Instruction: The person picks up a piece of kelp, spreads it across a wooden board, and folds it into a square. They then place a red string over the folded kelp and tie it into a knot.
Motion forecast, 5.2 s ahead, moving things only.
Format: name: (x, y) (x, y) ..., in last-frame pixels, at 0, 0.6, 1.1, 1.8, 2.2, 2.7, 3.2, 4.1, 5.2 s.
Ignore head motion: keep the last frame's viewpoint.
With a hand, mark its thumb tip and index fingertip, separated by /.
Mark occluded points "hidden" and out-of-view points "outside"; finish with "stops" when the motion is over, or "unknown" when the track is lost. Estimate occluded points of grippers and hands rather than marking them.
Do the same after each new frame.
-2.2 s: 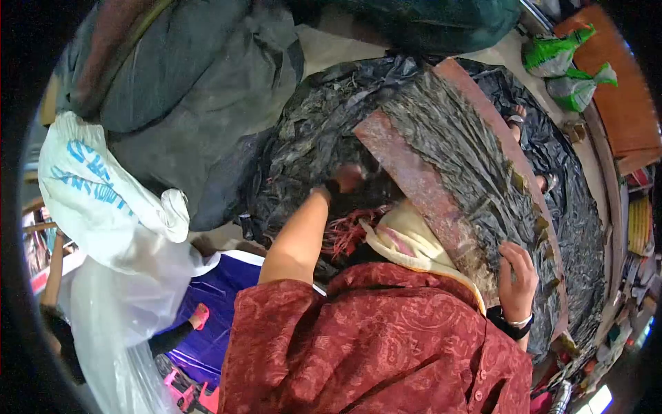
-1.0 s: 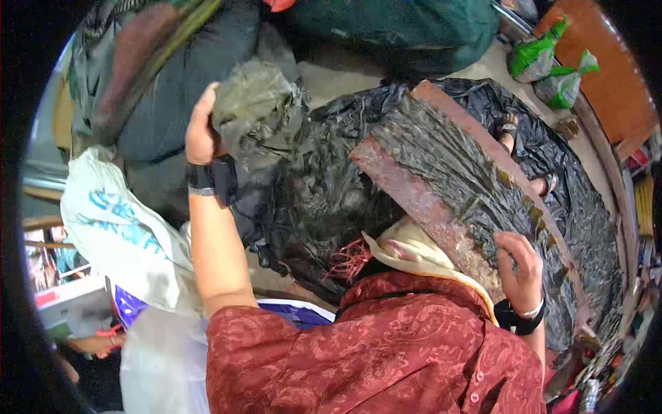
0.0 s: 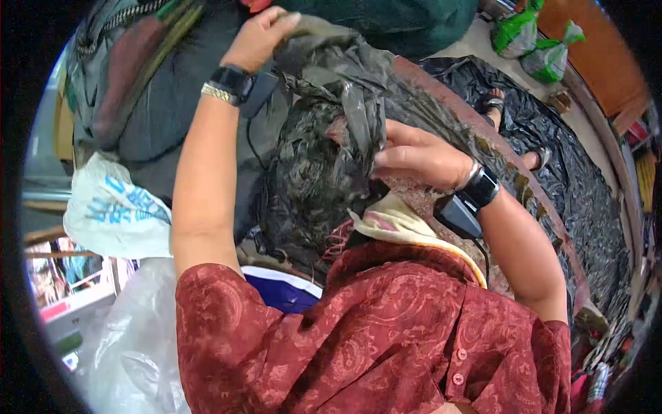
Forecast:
dark green kelp sheet: (333, 88) (324, 164) (296, 192) (385, 98) (476, 163) (485, 175) (445, 183) (442, 145) (368, 140)
left hand: (298, 27)/(295, 26) (351, 197)/(352, 194) (324, 180)/(330, 153) (241, 155)/(232, 156) (438, 164)/(435, 146) (446, 176)/(443, 163) (431, 140)/(432, 149) (401, 149)/(397, 154) (350, 145)/(351, 138)
right hand: (371, 157)/(351, 140) (335, 170)/(342, 173) (327, 213)/(322, 196) (527, 102)/(515, 81) (504, 147)/(498, 122) (467, 168)/(460, 169) (449, 180)/(444, 176) (470, 92)/(465, 99) (389, 138)/(380, 129)

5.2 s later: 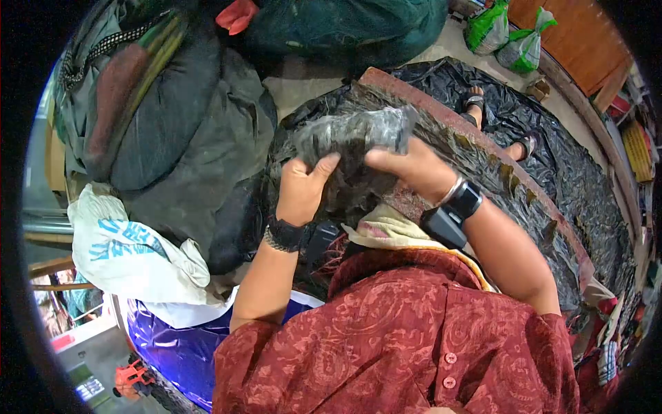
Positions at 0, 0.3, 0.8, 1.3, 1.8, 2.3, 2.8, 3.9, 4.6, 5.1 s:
dark green kelp sheet: (350, 147) (322, 141) (328, 121) (313, 124) (322, 118) (334, 141) (336, 146) (283, 149) (502, 168) (231, 42)
left hand: (334, 155)/(334, 150) (275, 116)/(269, 139) (308, 138)/(297, 129) (264, 93)/(267, 98) (307, 139)/(311, 160) (316, 164)/(324, 150) (322, 227)/(312, 214) (249, 138)/(256, 130) (422, 220)/(454, 190) (312, 199)/(320, 185)
right hand: (371, 144)/(361, 137) (362, 130)/(359, 136) (355, 97)/(348, 92) (336, 120)/(331, 124) (357, 112)/(344, 124) (357, 106)/(353, 117) (381, 84)/(373, 92) (329, 246)/(317, 226) (528, 173)/(524, 155) (578, 278)/(584, 186)

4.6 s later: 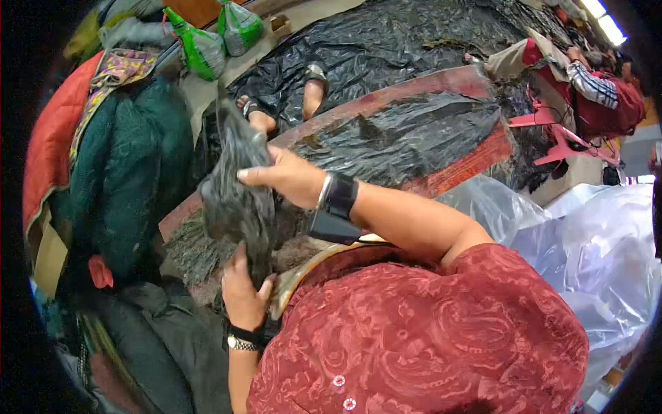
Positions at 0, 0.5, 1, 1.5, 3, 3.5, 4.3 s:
dark green kelp sheet: (240, 191) (109, 360) (291, 198) (338, 178) (407, 138) (428, 128) (399, 143)
left hand: (266, 278)/(245, 246) (243, 318)/(234, 307) (221, 323)/(219, 324) (205, 248)/(202, 242) (359, 165)/(367, 153) (366, 176)/(392, 143) (371, 173)/(385, 143)
right hand: (240, 178)/(230, 167) (144, 402)/(117, 386) (381, 64)/(367, 59) (462, 108)/(456, 105) (472, 108)/(468, 113) (487, 117)/(494, 114) (431, 129)/(429, 109)

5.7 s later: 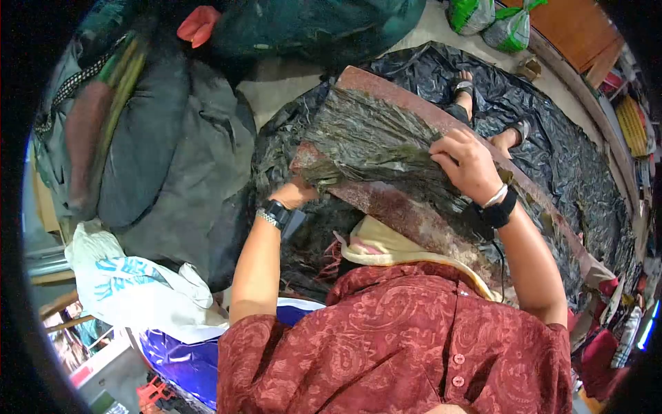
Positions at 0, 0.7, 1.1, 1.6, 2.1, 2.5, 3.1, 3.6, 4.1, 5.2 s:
dark green kelp sheet: (403, 160) (408, 156) (456, 189) (433, 198) (441, 195) (538, 241) (547, 269) (541, 264) (538, 261) (561, 279)
left hand: (320, 194)/(326, 180) (267, 106)/(262, 81) (293, 99)/(305, 128) (285, 104)/(282, 102) (274, 82)/(280, 83) (531, 178)/(530, 146) (527, 267)/(540, 264) (493, 238)/(512, 229) (489, 233)/(511, 227) (528, 251)/(542, 251)
right hand: (436, 158)/(436, 153) (447, 141)/(447, 125) (445, 227)/(436, 207) (507, 197)/(509, 185) (481, 226)/(481, 209) (528, 285)/(556, 229) (565, 284)/(567, 274) (568, 293)/(583, 285) (573, 287)/(573, 288) (580, 309)/(584, 310)

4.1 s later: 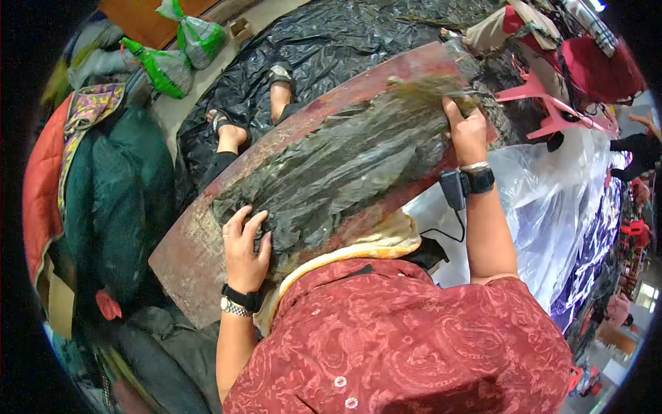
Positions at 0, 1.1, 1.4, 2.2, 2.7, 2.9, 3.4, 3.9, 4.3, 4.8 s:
dark green kelp sheet: (336, 174) (368, 152) (401, 133) (328, 162) (300, 194) (280, 210) (278, 211) (275, 216) (278, 210) (288, 202)
left hand: (265, 236)/(263, 213) (277, 218)/(285, 197) (389, 154)/(407, 128) (407, 187)/(412, 139) (391, 220)/(383, 173) (349, 240)/(333, 192) (336, 247)/(321, 207) (315, 265)/(297, 225) (316, 253)/(286, 202) (317, 258)/(290, 200)
right hand: (439, 101)/(443, 99) (481, 100)/(486, 94) (459, 114)/(460, 104) (453, 97)/(458, 94) (391, 142)/(431, 94) (349, 171)/(326, 146) (328, 195)/(295, 179) (296, 211)/(270, 197) (307, 228)/(293, 207) (363, 194)/(359, 153)

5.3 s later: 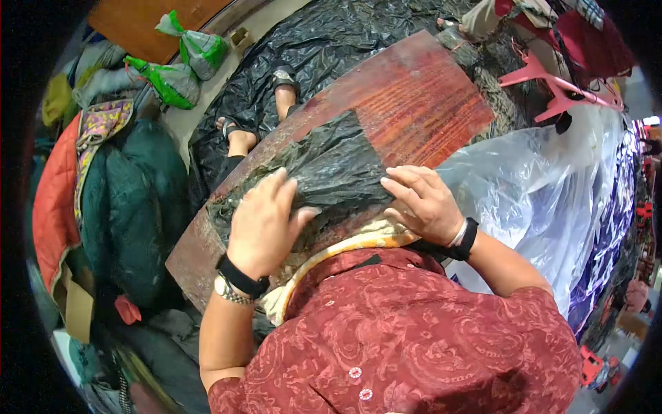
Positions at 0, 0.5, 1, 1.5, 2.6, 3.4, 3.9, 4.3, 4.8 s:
dark green kelp sheet: (310, 181) (323, 190) (293, 207) (280, 214) (295, 204) (279, 213) (312, 184) (332, 185) (339, 168)
left hand: (307, 214)/(293, 182) (354, 114)/(340, 114) (253, 194)/(250, 181) (266, 232)/(266, 222) (325, 242)/(288, 194) (233, 251)/(230, 257) (296, 187)/(290, 201) (297, 176)/(294, 187) (346, 170)/(332, 183)
right hand: (394, 210)/(387, 182) (402, 202)/(390, 190) (378, 198)/(361, 185) (308, 214)/(290, 208) (336, 166)/(337, 116) (280, 234)/(264, 209) (282, 190)/(280, 205) (368, 164)/(358, 136) (365, 176)/(369, 139)

